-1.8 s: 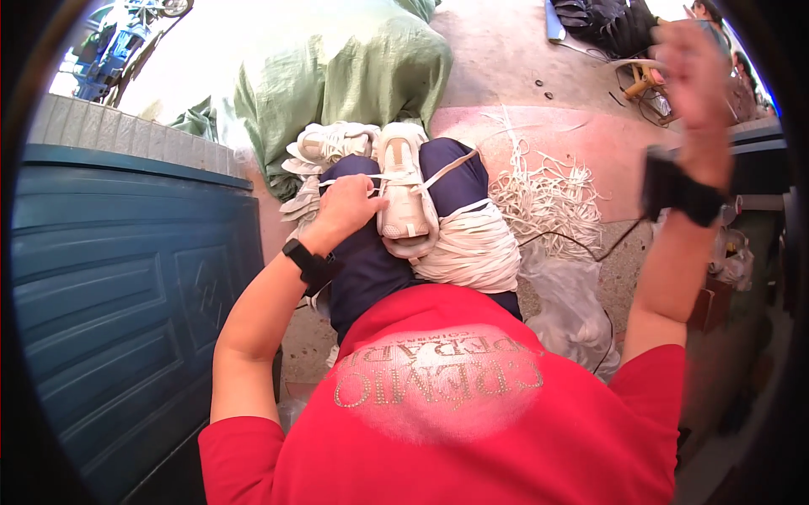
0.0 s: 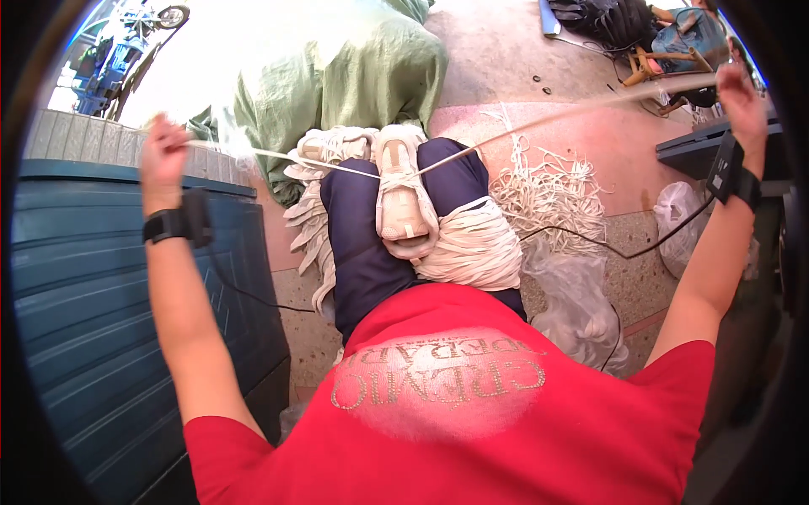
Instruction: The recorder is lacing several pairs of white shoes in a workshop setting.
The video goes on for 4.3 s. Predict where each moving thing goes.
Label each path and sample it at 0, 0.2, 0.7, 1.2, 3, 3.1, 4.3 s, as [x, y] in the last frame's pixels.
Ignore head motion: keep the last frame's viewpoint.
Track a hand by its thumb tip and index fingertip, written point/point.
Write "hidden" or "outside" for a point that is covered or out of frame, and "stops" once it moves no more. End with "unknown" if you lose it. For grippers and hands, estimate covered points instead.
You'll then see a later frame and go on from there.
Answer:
left hand: [162, 115]/[159, 123] [149, 155]/[147, 166] [371, 194]/[375, 200] [371, 197]/[370, 195] [381, 209]/[377, 206] [380, 208]/[378, 204] [381, 205]/[380, 196]
right hand: [742, 77]/[736, 67] [648, 93]/[643, 91] [439, 195]/[439, 193] [424, 197]/[424, 192] [426, 201]/[431, 198] [425, 201]/[429, 198] [624, 34]/[626, 44]

